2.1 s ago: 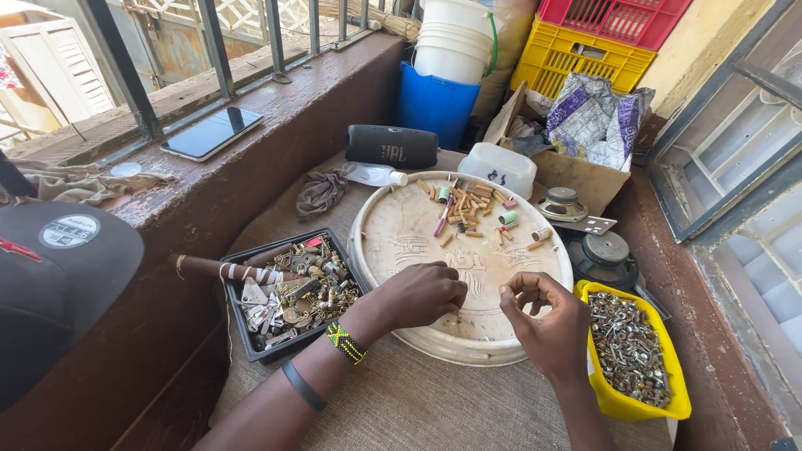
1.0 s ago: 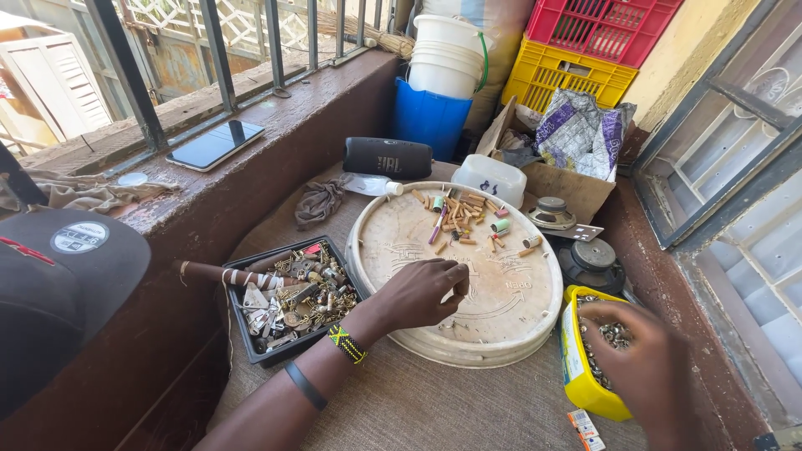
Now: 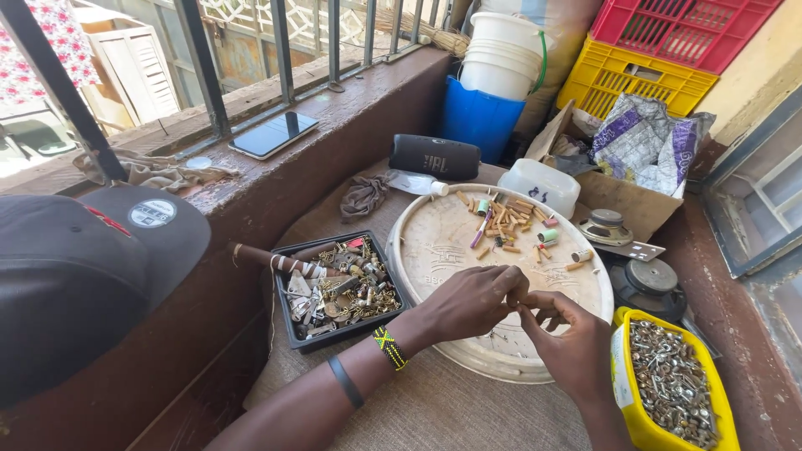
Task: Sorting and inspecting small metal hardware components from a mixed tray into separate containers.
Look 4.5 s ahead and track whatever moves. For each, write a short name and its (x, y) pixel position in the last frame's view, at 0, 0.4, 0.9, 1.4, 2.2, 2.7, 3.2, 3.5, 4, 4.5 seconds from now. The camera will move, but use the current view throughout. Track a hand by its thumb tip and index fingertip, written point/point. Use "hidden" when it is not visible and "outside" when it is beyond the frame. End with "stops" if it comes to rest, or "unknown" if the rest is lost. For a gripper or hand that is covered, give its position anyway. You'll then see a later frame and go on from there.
left hand: (515, 307)/(518, 293) (503, 301)/(511, 293) (499, 336)/(498, 332) (495, 333)/(489, 327) (507, 305)/(506, 300) (510, 299)/(512, 296) (513, 289)/(519, 283) (517, 293)/(522, 286) stops
right hand: (522, 310)/(526, 304) (560, 312)/(556, 292) (682, 378)/(683, 366) (529, 336)/(522, 322) (513, 322)/(512, 318) (500, 337)/(507, 334) (530, 303)/(531, 305) (529, 301)/(530, 301) (529, 301)/(533, 296) (533, 300)/(536, 295)

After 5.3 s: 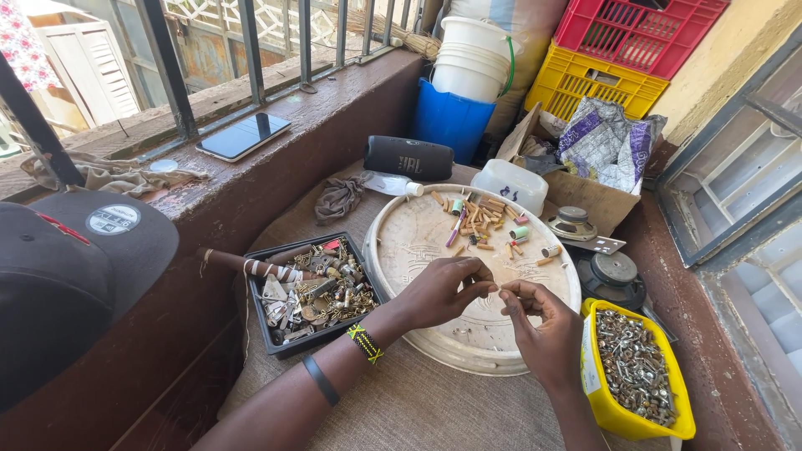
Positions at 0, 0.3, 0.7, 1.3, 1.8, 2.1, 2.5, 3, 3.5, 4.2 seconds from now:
left hand: (496, 287)/(486, 288) (492, 294)/(487, 295) (489, 297)/(490, 299) (497, 299)/(487, 297) (492, 293)/(483, 295) (492, 285)/(483, 291) (501, 293)/(492, 304) (465, 259)/(461, 268) (439, 277)/(446, 277) (437, 285)/(442, 285)
right hand: (503, 297)/(505, 288) (550, 294)/(549, 284) (686, 338)/(682, 329) (698, 349)/(700, 330) (545, 323)/(538, 309) (493, 299)/(493, 286) (505, 308)/(510, 301) (655, 345)/(653, 327) (485, 331)/(478, 310) (487, 331)/(480, 322)

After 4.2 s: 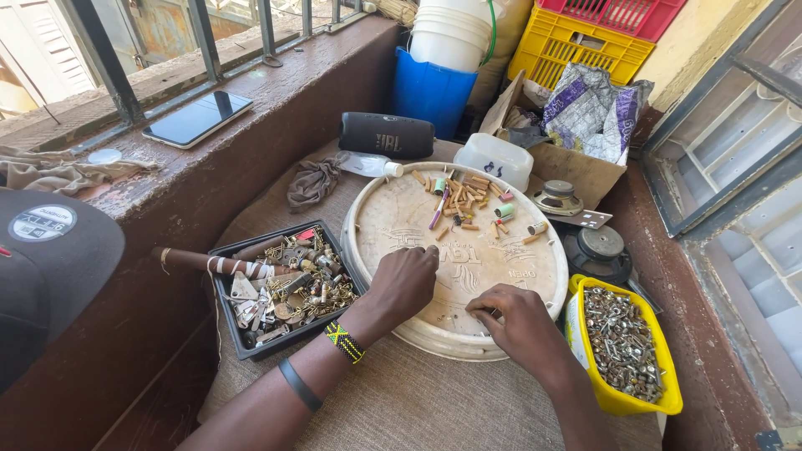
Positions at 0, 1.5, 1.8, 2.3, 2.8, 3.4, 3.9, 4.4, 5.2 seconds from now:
left hand: (420, 270)/(424, 270) (455, 306)/(452, 306) (452, 293)/(447, 284) (457, 286)/(446, 291) (463, 285)/(454, 283) (465, 292)/(459, 287) (471, 292)/(462, 291) (474, 288)/(465, 287) (473, 267)/(464, 265)
right hand: (473, 317)/(466, 307) (484, 300)/(475, 289) (454, 316)/(452, 311) (455, 324)/(458, 313) (469, 294)/(465, 282) (477, 289)/(477, 280) (676, 291)/(671, 282) (674, 307)/(672, 301) (557, 295)/(549, 280)

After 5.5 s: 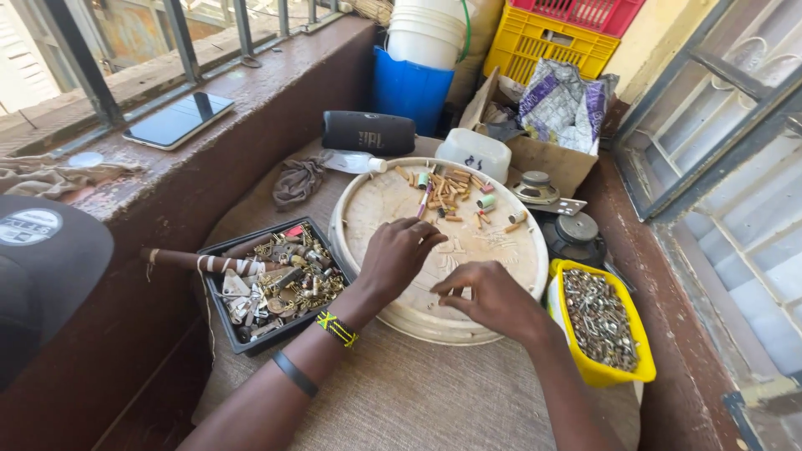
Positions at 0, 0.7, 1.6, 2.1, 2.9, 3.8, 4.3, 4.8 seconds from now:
bunch of small tan cylinders: (447, 192) (447, 192) (447, 192) (447, 192) (447, 192) (447, 192) (447, 192) (436, 206)
left hand: (446, 239)/(439, 239) (453, 256)/(448, 254) (458, 264)/(456, 263) (475, 267)/(476, 253) (475, 274)/(482, 256) (438, 268)/(449, 261) (442, 278)/(447, 279) (447, 278)/(446, 282)
right hand: (444, 304)/(433, 296) (463, 276)/(465, 270) (666, 274)/(668, 261) (507, 283)/(500, 272) (477, 282)/(482, 279) (544, 255)/(547, 226) (444, 181)/(448, 161) (423, 202)/(427, 183)

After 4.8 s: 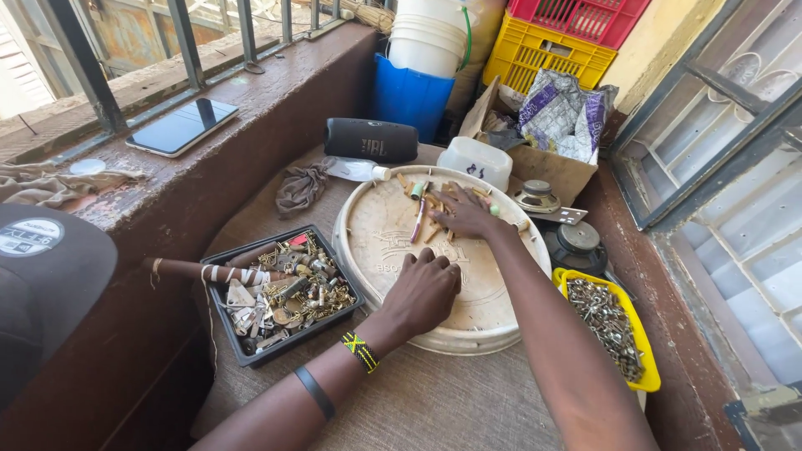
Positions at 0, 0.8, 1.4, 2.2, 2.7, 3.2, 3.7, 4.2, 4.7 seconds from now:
bunch of small tan cylinders: (440, 215) (455, 240) (450, 236) (459, 225) stops
mint green cylinder: hidden (490, 215) (458, 209) (453, 197) stops
left hand: (453, 290)/(451, 294) (451, 270)/(448, 253) (442, 267)/(438, 253) (431, 260)/(429, 245) (435, 274)/(433, 258) (435, 274)/(428, 251) (434, 270)/(426, 251) (423, 284)/(423, 262) (320, 294)/(319, 262)
right hand: (427, 211)/(430, 192) (478, 232)/(490, 207) (474, 226)/(470, 192) (438, 339)/(435, 288) (433, 310)/(444, 272) (436, 279)/(442, 257) (441, 268)/(439, 237) (438, 261)/(444, 236) (430, 269)/(430, 253)

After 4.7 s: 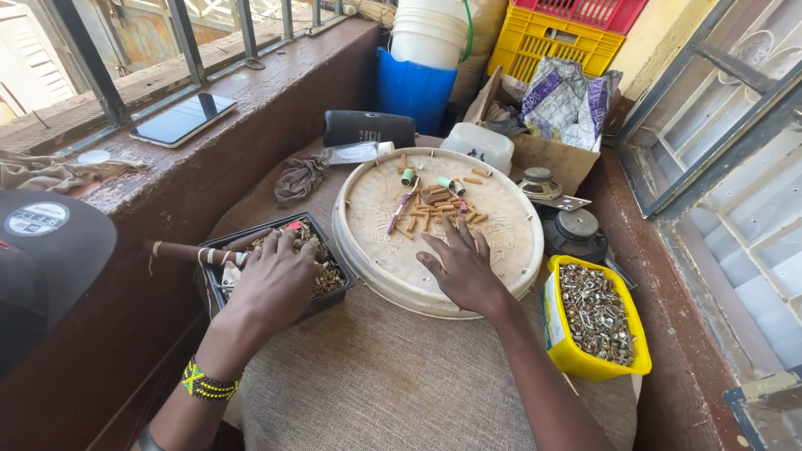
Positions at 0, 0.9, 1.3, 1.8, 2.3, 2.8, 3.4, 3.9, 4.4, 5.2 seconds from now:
small dark metal component: hidden hidden (420, 212) (444, 216) (448, 216) (441, 213) (437, 218) (433, 221) (429, 222) hidden
left hand: (311, 274)/(311, 245) (318, 228)/(317, 227) (421, 215)/(420, 207) (440, 221)/(434, 197) (442, 224)/(442, 209) (441, 219)/(439, 218) (436, 223)/(436, 226) (432, 225)/(434, 229) (434, 224)/(434, 227) (435, 228)/(437, 233)
right hand: (418, 251)/(421, 236) (371, 281)/(357, 267) (431, 227)/(426, 208) (450, 222)/(455, 203) (456, 215)/(462, 204) (449, 220)/(452, 208) (444, 217)/(438, 215) (431, 228)/(438, 221) (433, 229)/(431, 220) (423, 208)/(424, 200)

